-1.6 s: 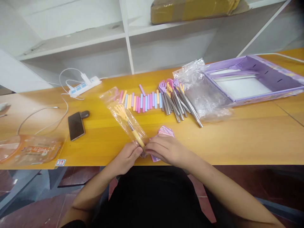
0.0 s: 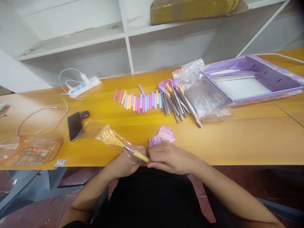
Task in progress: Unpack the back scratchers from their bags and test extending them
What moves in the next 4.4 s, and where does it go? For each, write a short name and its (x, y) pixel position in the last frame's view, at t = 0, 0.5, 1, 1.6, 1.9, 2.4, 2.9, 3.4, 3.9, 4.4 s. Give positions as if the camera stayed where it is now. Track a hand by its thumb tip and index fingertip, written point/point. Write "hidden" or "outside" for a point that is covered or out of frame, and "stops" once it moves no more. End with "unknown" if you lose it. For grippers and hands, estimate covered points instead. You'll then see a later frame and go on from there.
yellow back scratcher in clear bag: (126, 148) (141, 161) (142, 161) (142, 161) (139, 161) (138, 162) (136, 160) (138, 160) stops
small purple label card: (166, 134) (166, 134) (166, 134) (160, 139) (157, 137) (133, 127) (130, 120) (132, 121) (132, 125) (132, 129)
left hand: (147, 160)/(147, 166) (129, 136)/(132, 130) (132, 137)/(125, 137) (134, 140)/(133, 127) (132, 138)/(132, 128) (132, 138)/(135, 127) (131, 138)/(137, 135) (132, 139)/(138, 131) (132, 138)/(137, 131) (132, 139)/(132, 125)
right hand: (148, 167)/(154, 168) (149, 190)/(155, 191) (156, 145)/(158, 134) (158, 138)/(160, 136) (160, 138)/(157, 138) (135, 125)/(134, 122) (135, 120)/(130, 112) (136, 123)/(135, 120) (138, 124)/(132, 121) (137, 124)/(132, 128)

